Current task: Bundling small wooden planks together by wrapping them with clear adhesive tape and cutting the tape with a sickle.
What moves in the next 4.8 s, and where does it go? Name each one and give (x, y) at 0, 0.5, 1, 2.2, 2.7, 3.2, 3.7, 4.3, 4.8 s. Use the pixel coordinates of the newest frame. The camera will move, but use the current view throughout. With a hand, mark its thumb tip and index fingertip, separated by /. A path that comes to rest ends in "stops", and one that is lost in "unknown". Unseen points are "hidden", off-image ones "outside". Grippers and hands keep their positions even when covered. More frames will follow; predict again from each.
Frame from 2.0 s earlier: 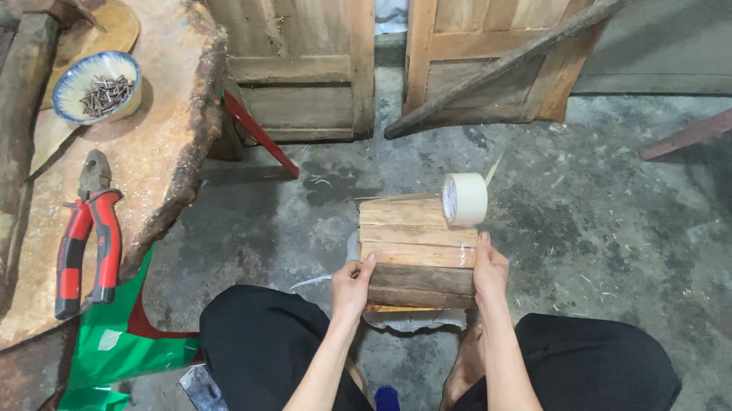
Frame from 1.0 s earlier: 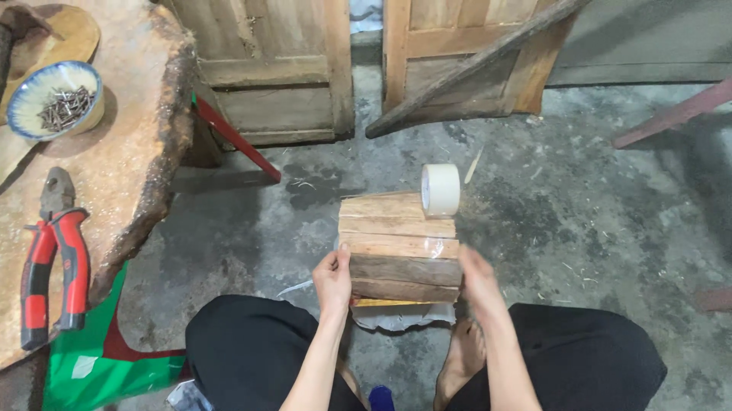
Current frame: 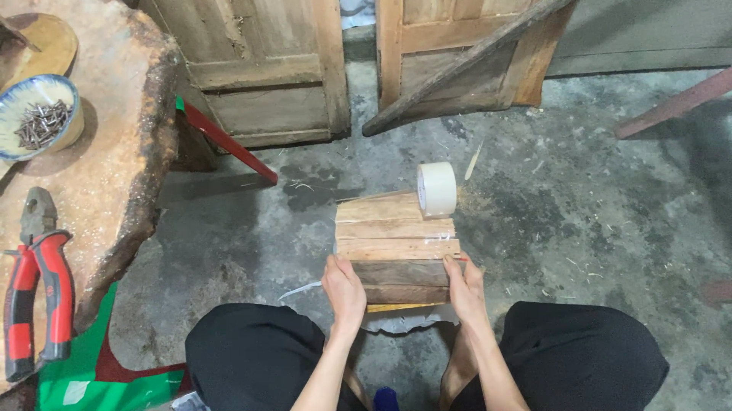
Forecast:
bundle of small wooden planks: (396, 250) (399, 250) (397, 253) (408, 245) (408, 244) (409, 241) (410, 242) (412, 236) (409, 251)
roll of clear adhesive tape: (437, 188) (436, 185) (440, 191) (446, 178) (446, 178) (446, 173) (447, 173) (451, 169) (454, 192)
left hand: (337, 257)/(344, 265) (345, 254)/(344, 256) (335, 252)/(340, 253) (344, 240)/(364, 258) (344, 254)/(366, 280) (322, 246)/(371, 254) (337, 233)/(362, 246) (354, 256)/(368, 280) (358, 242)/(354, 236)
right hand: (446, 255)/(438, 253) (453, 245)/(454, 246) (460, 268)/(443, 262) (476, 244)/(473, 245) (474, 241)/(469, 249) (477, 240)/(458, 244) (472, 235)/(466, 249) (473, 234)/(460, 234) (471, 269)/(465, 266)

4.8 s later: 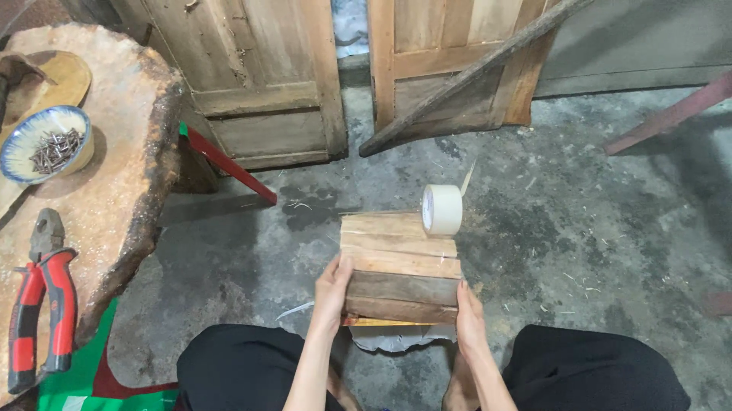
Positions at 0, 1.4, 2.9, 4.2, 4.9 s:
roll of clear adhesive tape: (443, 210) (447, 232) (444, 267) (442, 297) (442, 297)
left hand: (349, 260)/(347, 254) (342, 259)/(351, 255) (352, 268)/(337, 257) (347, 313)/(310, 270) outside
right hand: (461, 285)/(457, 283) (474, 253)/(452, 253) (479, 280)/(459, 276) (522, 294)/(511, 280) (537, 296)/(520, 285)

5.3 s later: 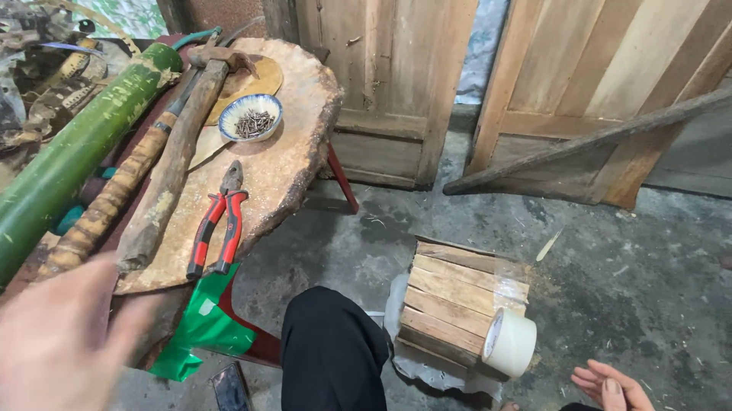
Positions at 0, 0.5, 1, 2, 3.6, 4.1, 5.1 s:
roll of clear adhesive tape: (509, 342) (509, 342) (509, 342) (509, 342) (509, 342) (509, 342) (508, 294)
sickle with ridged wooden handle: (144, 158) (142, 158) (136, 160) (134, 144) outside outside outside
left hand: (160, 297)/(108, 310) (51, 349)/(11, 309) (41, 319)/(10, 364) (16, 346)/(28, 346) unknown
right hand: (609, 378)/(592, 365) (591, 368)/(576, 356) (589, 364)/(574, 355) (565, 355)/(551, 350) outside outside/(676, 370) outside

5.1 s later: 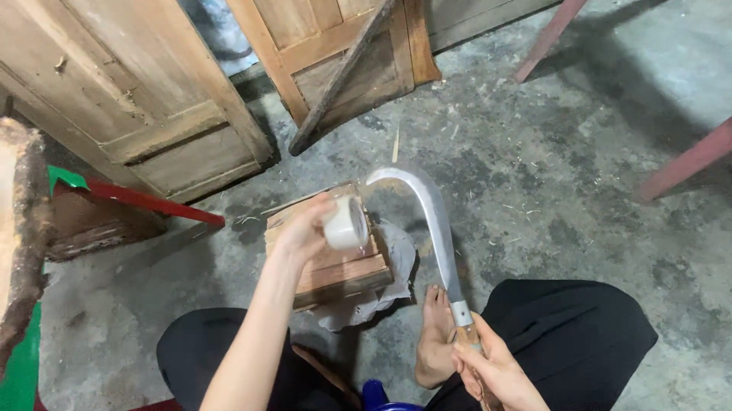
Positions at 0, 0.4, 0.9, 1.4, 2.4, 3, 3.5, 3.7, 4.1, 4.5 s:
roll of clear adhesive tape: (345, 223) (346, 214) (337, 210) (331, 218) (337, 215) (344, 218) (340, 207) stops
sickle with ridged wooden handle: (471, 348) (483, 375) (473, 385) (458, 378) (406, 258) (391, 239) stops
left hand: (336, 207)/(331, 195) (334, 207)/(328, 191) (321, 213)/(310, 197) (311, 221)/(301, 207) (313, 204)/(315, 194) (328, 225)/(322, 214) (328, 211)/(327, 207) (320, 208)/(319, 206) stops
right hand: (455, 342)/(451, 331) (477, 358)/(456, 335) (466, 369)/(445, 346) (449, 361)/(429, 340) (373, 240)/(381, 220) (366, 223)/(373, 215) stops

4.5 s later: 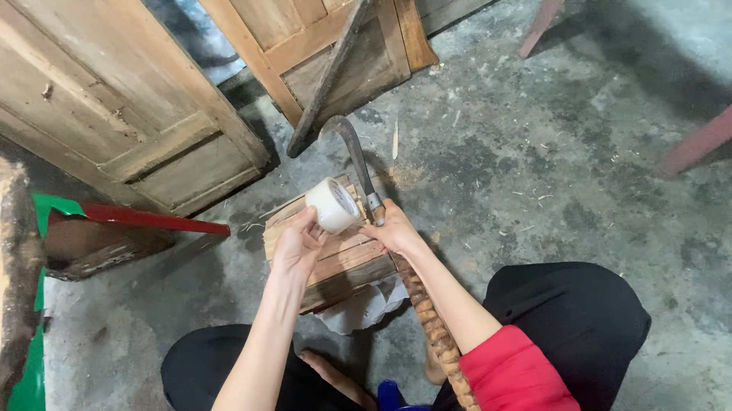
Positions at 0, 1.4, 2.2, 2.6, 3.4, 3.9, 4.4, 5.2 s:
roll of clear adhesive tape: (333, 205) (324, 225) (325, 224) (322, 222) (316, 218) (318, 225) (325, 220) (328, 220)
sickle with ridged wooden handle: (391, 242) (447, 368) (426, 351) (427, 361) (419, 358) (423, 366) (414, 348) (399, 326)
left hand: (313, 208)/(311, 206) (315, 239)/(317, 215) (316, 244)/(314, 217) (312, 241)/(314, 216) (308, 236)/(305, 209) (311, 230)/(310, 218) (321, 237)/(324, 221) (325, 237)/(326, 217)
right hand: (362, 227)/(373, 214) (429, 341)/(415, 324) (398, 324)/(397, 319) (405, 336)/(395, 328) (395, 329)/(396, 341) (399, 337)/(396, 326) (394, 319)/(381, 312) (380, 303)/(372, 304)

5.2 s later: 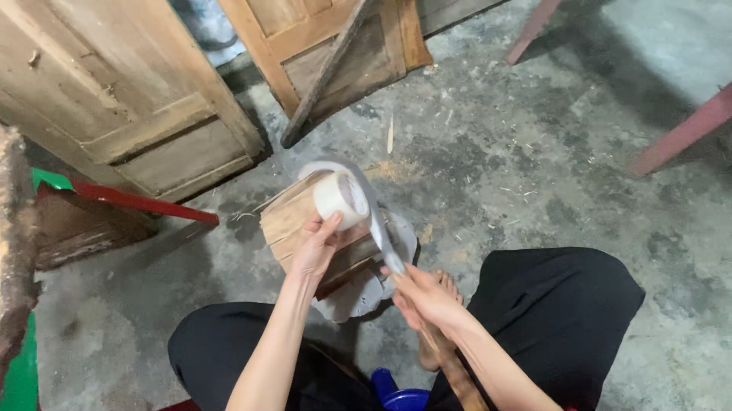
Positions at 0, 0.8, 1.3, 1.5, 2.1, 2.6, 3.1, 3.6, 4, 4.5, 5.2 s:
roll of clear adhesive tape: (341, 200) (307, 173) (288, 191) (293, 194) (314, 206) (317, 221) (321, 231) (320, 263) (320, 271) stops
sickle with ridged wooden handle: (414, 299) (431, 326) (434, 321) (468, 279) (468, 175) (467, 204) (438, 209) stops
left hand: (339, 216)/(338, 197) (302, 198)/(302, 179) (271, 201)/(277, 189) (276, 203)/(282, 190) (299, 218)/(303, 206) (298, 232)/(305, 217) (302, 245)/(308, 226) (298, 276)/(306, 257) (295, 280)/(303, 262) (290, 280)/(302, 260) (289, 280)/(296, 269)
right hand: (395, 278)/(385, 281) (410, 311)/(394, 306) (419, 301)/(403, 294) (448, 254)/(432, 249) (452, 154)/(456, 142) (461, 190)/(470, 167) (361, 185)/(359, 169) (359, 205)/(365, 196) (359, 223)/(376, 193) (367, 201)/(374, 201) (354, 199)/(357, 201)

